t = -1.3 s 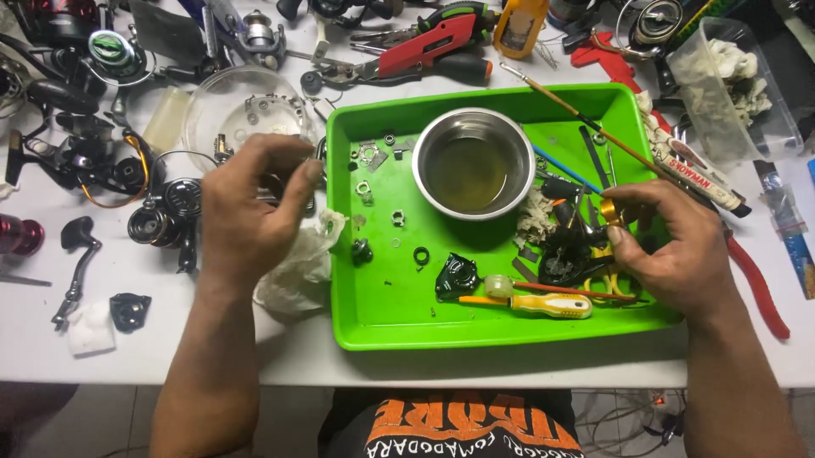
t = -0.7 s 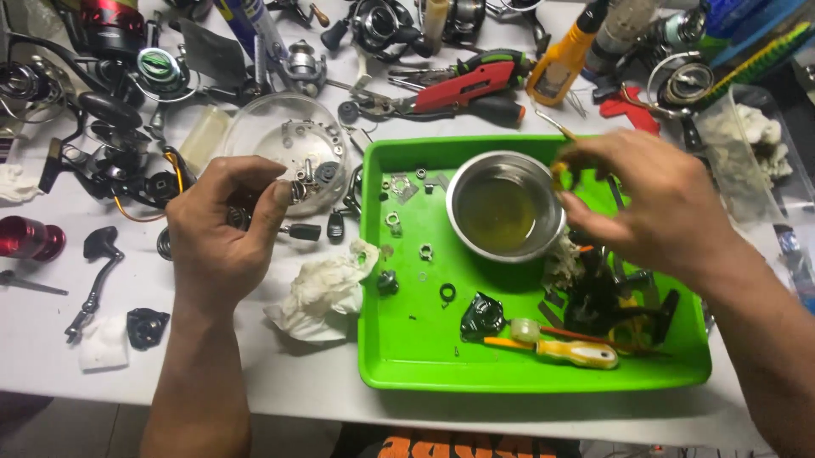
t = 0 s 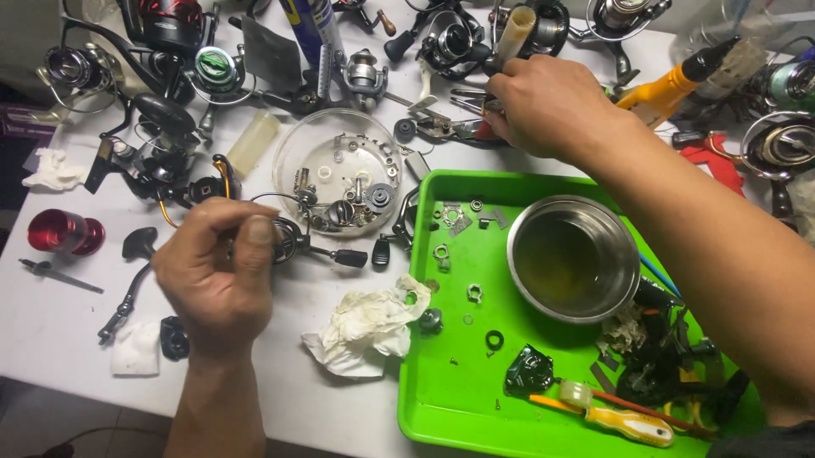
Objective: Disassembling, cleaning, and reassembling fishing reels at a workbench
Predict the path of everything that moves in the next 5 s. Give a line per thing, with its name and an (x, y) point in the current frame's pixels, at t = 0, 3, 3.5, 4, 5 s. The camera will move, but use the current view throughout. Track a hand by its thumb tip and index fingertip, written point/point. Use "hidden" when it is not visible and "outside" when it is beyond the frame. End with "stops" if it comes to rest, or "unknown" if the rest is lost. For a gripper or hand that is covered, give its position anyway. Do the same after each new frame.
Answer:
black and silver spinning reel: (150, 163) (134, 155) (82, 141) (138, 177) (137, 173)
left hand: (259, 217)/(269, 221) (80, 132)/(63, 132) outside (97, 174)/(84, 172) (212, 232)/(209, 189)

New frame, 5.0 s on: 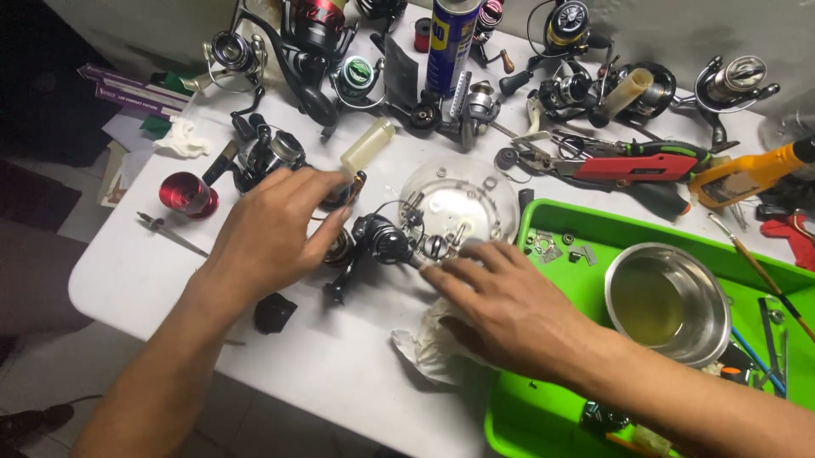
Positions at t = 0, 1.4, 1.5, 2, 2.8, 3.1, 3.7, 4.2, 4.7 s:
green plastic tray with parts: (662, 343) (662, 343) (662, 343) (662, 343) (662, 343) (666, 349) (675, 363) stops
crumpled white tissue: (429, 343) (429, 343) (429, 343) (429, 343) (488, 372) (465, 375) (419, 383) (453, 414) (453, 414)
dark metal reel handle with flat knob: (498, 256) (498, 256) (498, 256) (498, 256) (498, 256) (498, 256) (501, 246) (480, 279) (482, 283)
left hand: (344, 215)/(349, 176) (421, 134)/(410, 91) (419, 141)/(409, 95) (470, 225)/(464, 182) (487, 358)/(500, 321) (454, 369)/(429, 352) (491, 344)/(482, 290) (504, 318)/(496, 294) (501, 298)/(480, 298)
right hand: (443, 334)/(424, 271) (457, 333)/(443, 310) (470, 337)/(448, 310) (584, 319)/(592, 288) (521, 441)/(488, 402) (521, 447)/(492, 403) (713, 430)/(741, 399) outside (811, 327)/outside

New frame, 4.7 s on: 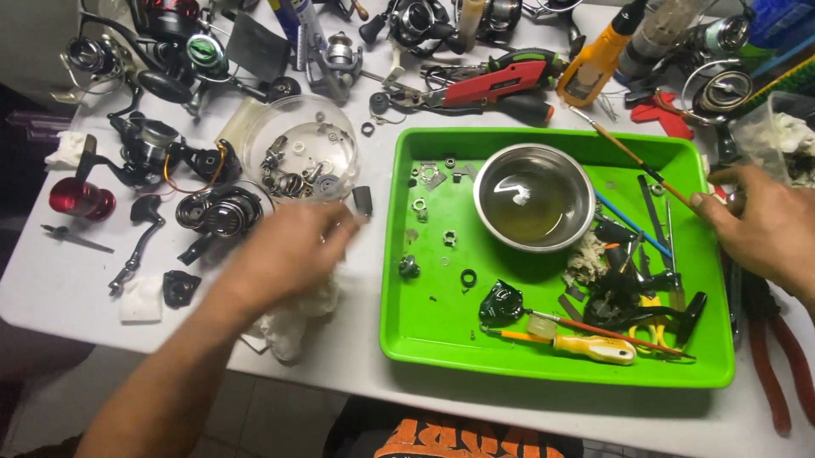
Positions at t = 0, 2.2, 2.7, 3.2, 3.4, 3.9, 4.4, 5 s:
green plastic tray with parts: (554, 257) hidden hidden (581, 153) (562, 215) (545, 290) (531, 283) (531, 283)
red utility knife and hand tools: (492, 85) (492, 85) (492, 85) (492, 85) (492, 85) (492, 85) (492, 85) (531, 96)

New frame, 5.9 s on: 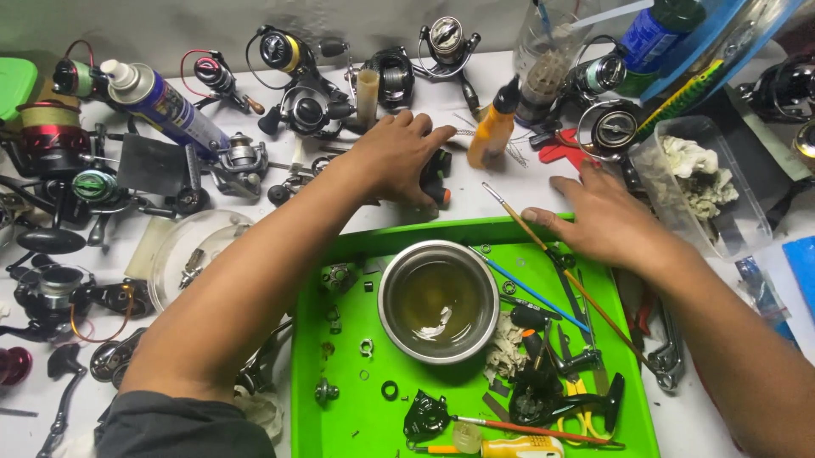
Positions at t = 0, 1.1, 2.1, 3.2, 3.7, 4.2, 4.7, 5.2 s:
green plastic tray with parts: (465, 354) (465, 354) (464, 348) (443, 325) (451, 324) (465, 321) (450, 324) (450, 324)
stained off-white rag: (617, 225) (617, 225) (617, 225) (751, 316) (732, 320) (727, 331) (721, 344) (721, 344)
white marker with black cap: hidden hidden (724, 316) (753, 377) stops
red utility knife and hand tools: (430, 168) (431, 161) (385, 165) stops
left hand: (433, 213)/(453, 130) (441, 200)/(447, 129) outside outside outside outside (237, 270)/(249, 290) (328, 280)/(316, 275)
right hand: (525, 209)/(552, 182) (618, 218)/(623, 192) (714, 335)/(748, 312) (802, 333)/outside (748, 322)/(760, 308) (606, 304)/(614, 292) (497, 278)/(492, 259) (468, 277)/(469, 262)

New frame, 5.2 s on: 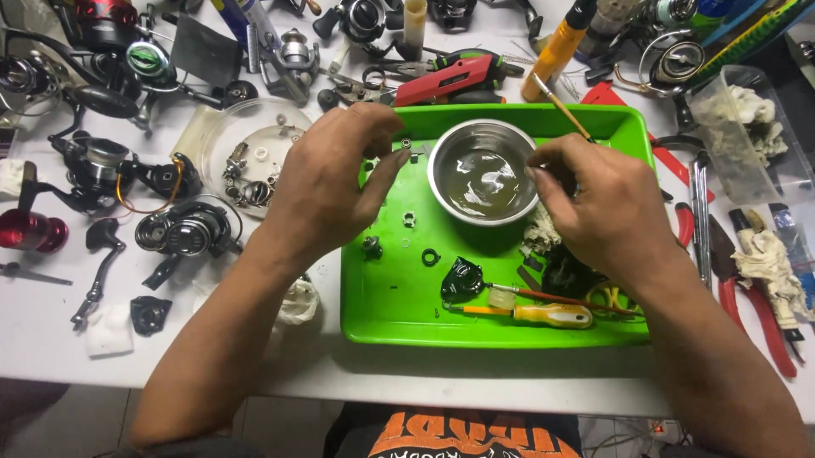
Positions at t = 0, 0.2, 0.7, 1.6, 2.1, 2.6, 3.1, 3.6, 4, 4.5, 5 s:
black reel body with shaft: (567, 274) (567, 274) (568, 270) (570, 266) (565, 249) (434, 219) (444, 248) (443, 253) stops
left hand: (405, 152)/(396, 144) (407, 180)/(386, 184) (373, 192)/(362, 186) (367, 177)/(356, 176) (402, 191)/(394, 190) (467, 253)/(444, 182) (475, 267)/(463, 224) (476, 274)/(464, 229) (472, 271)/(463, 225) stops
right hand: (532, 178)/(534, 163) (548, 177)/(563, 175) (519, 220)/(525, 209) (608, 291)/(616, 268) (611, 280)/(621, 268) (466, 259)/(480, 256) (493, 254)/(506, 233) (491, 256)/(494, 252) (494, 247)/(488, 250) (494, 243)/(482, 238) (490, 249)/(478, 247)

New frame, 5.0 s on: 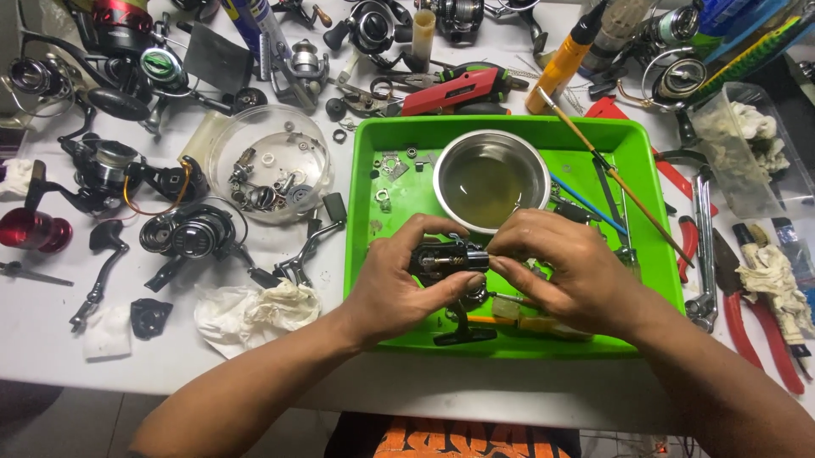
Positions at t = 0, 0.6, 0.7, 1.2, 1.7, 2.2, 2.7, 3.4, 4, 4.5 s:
black reel body with shaft: (446, 261) (449, 261) (450, 261) (448, 259) (449, 260) (445, 254) (470, 282) (471, 289) stops
left hand: (474, 279)/(467, 232) (477, 283)/(470, 236) (478, 282)/(470, 236) (475, 281)/(468, 235) (478, 282)/(469, 236) (472, 271)/(463, 223) (462, 250)/(497, 241) (466, 257)/(495, 252) stops
right hand: (498, 258)/(485, 256) (502, 253)/(489, 249) (502, 255)/(489, 251) (501, 255)/(488, 256) (501, 256)/(487, 256) (512, 252)/(499, 243) (518, 237)/(509, 233) (517, 221)/(504, 225) (512, 223)/(499, 225) (524, 211)/(506, 215)

